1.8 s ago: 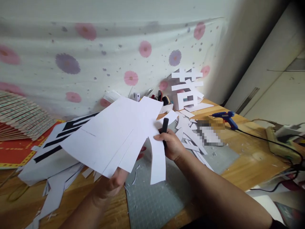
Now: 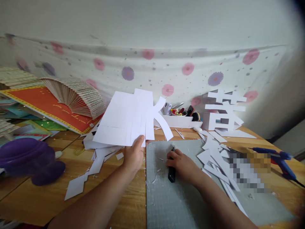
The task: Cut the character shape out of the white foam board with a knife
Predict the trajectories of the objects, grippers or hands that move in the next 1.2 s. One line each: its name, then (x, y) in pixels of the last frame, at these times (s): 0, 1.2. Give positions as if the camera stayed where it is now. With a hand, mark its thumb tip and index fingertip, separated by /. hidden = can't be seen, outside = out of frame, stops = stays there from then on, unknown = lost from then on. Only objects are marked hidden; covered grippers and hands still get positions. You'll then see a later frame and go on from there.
large partly cut white foam board: (130, 119) (144, 122)
black utility knife: (172, 167) (173, 150)
left hand: (148, 133)/(140, 124) (155, 140)/(142, 125)
right hand: (175, 164)/(169, 170) (167, 154)/(164, 148)

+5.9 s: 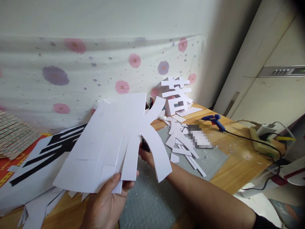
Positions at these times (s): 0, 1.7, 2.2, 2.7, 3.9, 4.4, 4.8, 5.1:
large partly cut white foam board: (112, 141) (90, 144) (88, 146) (87, 144) (100, 137) (83, 137) (95, 139) (96, 140)
black utility knife: (145, 146) hidden (142, 146) (139, 155) (140, 152) (142, 157) stops
left hand: (125, 171)/(114, 154) (126, 172)/(120, 155) (129, 171)/(122, 158) (124, 167)/(116, 152) (116, 165)/(108, 148) (115, 168)/(106, 164) (126, 177)/(113, 167) (123, 173)/(120, 172)

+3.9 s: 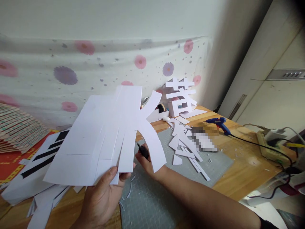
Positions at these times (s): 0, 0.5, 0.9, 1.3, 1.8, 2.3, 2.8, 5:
large partly cut white foam board: (106, 135) (90, 134) (101, 137) (102, 138) (100, 132) (101, 132) (92, 147) (59, 139)
black utility knife: (144, 152) (146, 157) (146, 157) (146, 157) (146, 157) (146, 157) (146, 157) (149, 155)
left hand: (121, 163)/(113, 146) (119, 166)/(110, 162) (129, 176)/(117, 165) (127, 172)/(123, 171) (119, 161)/(113, 147) (126, 177)/(135, 155) (139, 167)/(137, 180) (116, 152)/(118, 153)
right hand: (137, 154)/(139, 155) (155, 135)/(153, 133) (148, 141)/(145, 140) (150, 143)/(150, 146) (153, 136)/(154, 134) (150, 136)/(149, 143) (140, 146)/(145, 155) (131, 159)/(136, 164)

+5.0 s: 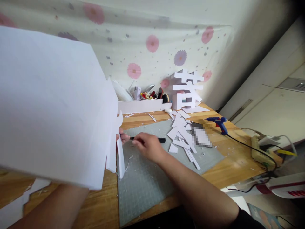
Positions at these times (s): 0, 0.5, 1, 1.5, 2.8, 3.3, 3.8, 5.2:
large partly cut white foam board: (64, 108) (48, 103) (88, 97) (131, 94) (131, 92) (130, 91) (114, 94) (107, 90)
black utility knife: (149, 139) (145, 136) (138, 140) (142, 140) (130, 147) (130, 151) (124, 151) (122, 156)
left hand: (118, 131)/(119, 133) (115, 132)/(111, 128) (111, 127)/(108, 128) (119, 129)/(115, 120) (114, 128)/(111, 125) (112, 128)/(110, 126) (114, 129)/(109, 133) (115, 129)/(107, 138)
right hand: (131, 140)/(135, 145) (148, 139)/(145, 138) (137, 144)/(132, 134) (137, 142)/(133, 133) (129, 151)/(127, 140) (129, 154)/(127, 143) (124, 156)/(123, 143) (130, 161)/(124, 148)

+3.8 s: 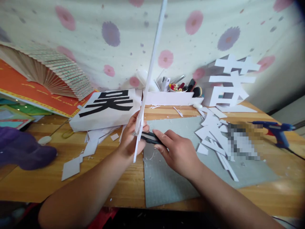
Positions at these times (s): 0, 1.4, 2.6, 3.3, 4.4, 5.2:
large partly cut white foam board: (149, 80) (142, 76) hidden hidden (128, 96) (142, 98)
black utility knife: (152, 139) (154, 143) (155, 149) (154, 154) (204, 136) (204, 136)
right hand: (153, 144)/(151, 131) (158, 150)/(152, 136) (163, 154)/(156, 141) (159, 160)/(151, 145) (186, 117)/(181, 116) (166, 132)/(164, 119)

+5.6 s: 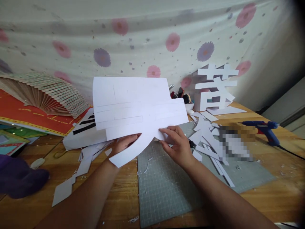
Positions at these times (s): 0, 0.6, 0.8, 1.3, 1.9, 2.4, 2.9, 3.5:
large partly cut white foam board: (136, 108) (136, 111) (140, 111) (141, 112) (145, 111) (147, 111) (139, 104) (130, 112)
left hand: (141, 136)/(142, 137) (143, 133)/(145, 135) (152, 143)/(148, 141) (148, 138)/(144, 136) (146, 140)/(147, 142) (142, 139)/(146, 141) unknown
right hand: (164, 139)/(158, 131) (163, 140)/(159, 131) (162, 138)/(160, 131) (157, 141)/(157, 133) (158, 140)/(158, 133) (161, 137)/(161, 131) (160, 145)/(159, 131) (157, 150)/(149, 137)

